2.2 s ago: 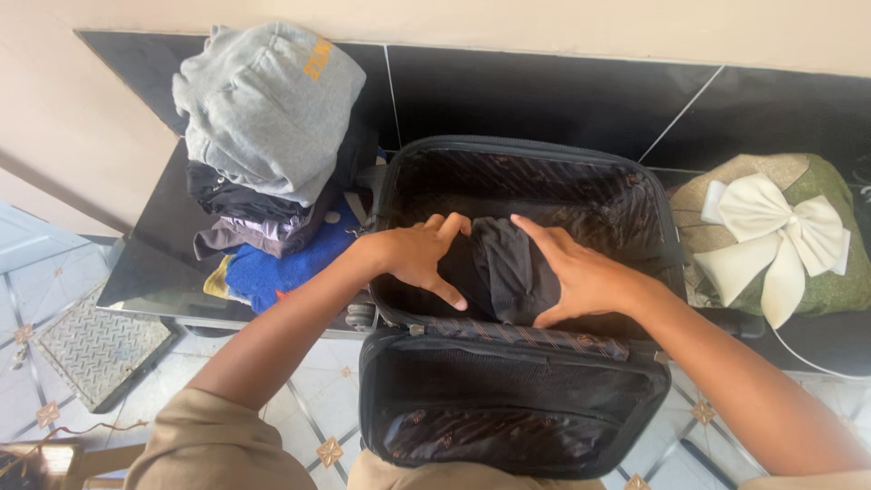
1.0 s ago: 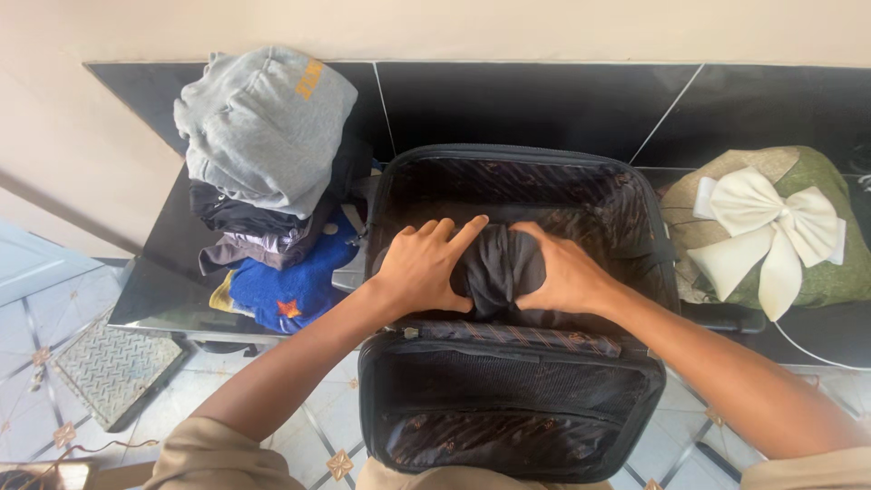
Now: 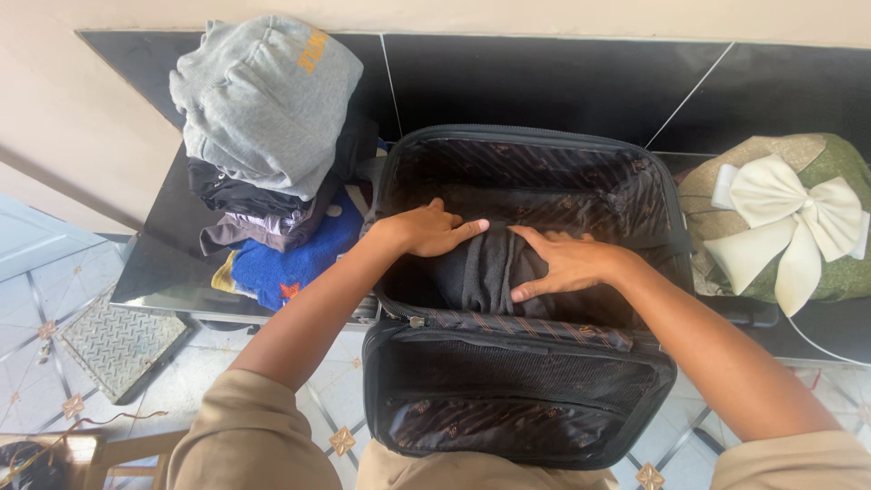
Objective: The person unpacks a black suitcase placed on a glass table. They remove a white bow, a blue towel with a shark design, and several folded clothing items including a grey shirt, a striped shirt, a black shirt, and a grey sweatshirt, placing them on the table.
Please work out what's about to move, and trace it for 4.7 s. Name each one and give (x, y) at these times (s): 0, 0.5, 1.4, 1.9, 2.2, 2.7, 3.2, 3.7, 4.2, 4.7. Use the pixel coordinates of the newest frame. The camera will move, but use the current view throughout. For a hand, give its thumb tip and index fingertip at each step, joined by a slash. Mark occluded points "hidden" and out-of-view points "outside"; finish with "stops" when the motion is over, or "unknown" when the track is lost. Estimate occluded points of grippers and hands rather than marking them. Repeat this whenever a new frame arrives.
dark grey folded garment: (495, 269) (506, 267) (501, 268) (506, 272) (505, 270) (494, 270) (497, 269) (510, 287) stops
left hand: (486, 224)/(458, 226) (490, 235)/(481, 186) (491, 273)/(475, 209) (491, 268)/(466, 223) (488, 268)/(463, 219) (485, 266)/(466, 212) (481, 269)/(468, 212) (435, 185)/(422, 168) (252, 73)/(196, 92) (234, 77)/(180, 71)
right hand: (516, 304)/(516, 226) (514, 237)/(529, 182) (510, 244)/(519, 193) (504, 257)/(510, 222) (500, 260)/(505, 224) (499, 261)/(501, 218) (495, 266)/(504, 222) (490, 258)/(483, 206) (312, 90)/(354, 72) (287, 90)/(361, 84)

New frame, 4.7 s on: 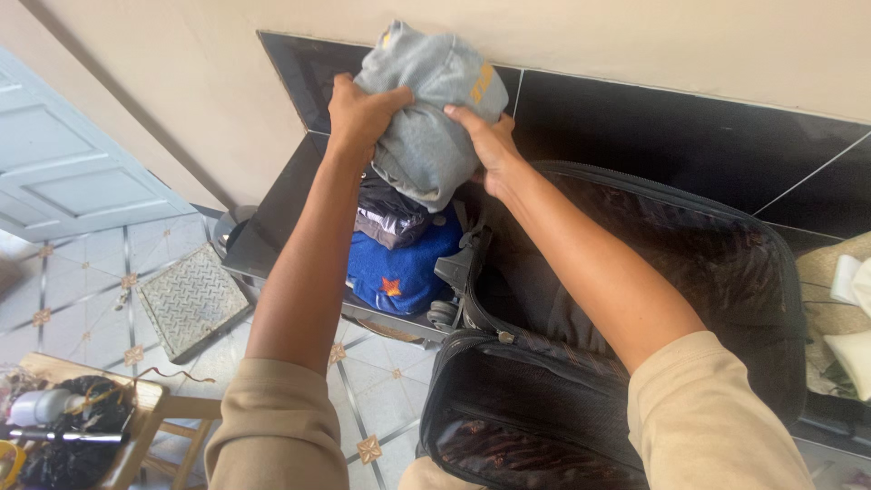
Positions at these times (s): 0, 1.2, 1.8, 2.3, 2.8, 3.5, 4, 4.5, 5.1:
light grey sweatshirt with yellow lettering: (430, 116) (685, 192) (602, 241) (591, 222) (578, 240) (590, 228) (591, 226) (593, 226) (584, 231)
left hand: (407, 94)/(357, 82) (525, 175)/(602, 188) (550, 265)/(533, 284) (548, 291)/(598, 215) (541, 273)/(574, 208) (575, 331)/(586, 289) (573, 331)/(582, 306) (586, 340)/(592, 283) (593, 344)/(601, 298)
right hand: (448, 112)/(497, 117) (739, 195)/(731, 111) (610, 216)/(601, 208) (599, 266)/(605, 196) (589, 283)/(581, 209) (565, 266)/(557, 231) (569, 239)/(563, 230) (572, 260)/(560, 239) (549, 250)/(547, 247)

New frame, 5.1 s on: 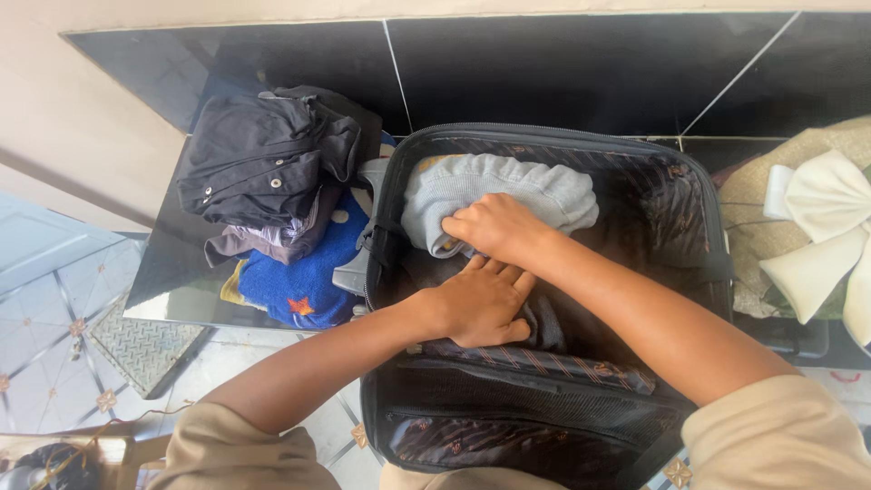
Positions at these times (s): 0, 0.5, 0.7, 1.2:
left hand: (523, 328)/(529, 271) (470, 271)/(480, 244) (449, 248)/(481, 175) (456, 239)/(502, 177)
right hand: (465, 231)/(462, 228) (491, 230)/(497, 219) (523, 234)/(541, 160) (509, 246)/(543, 176)

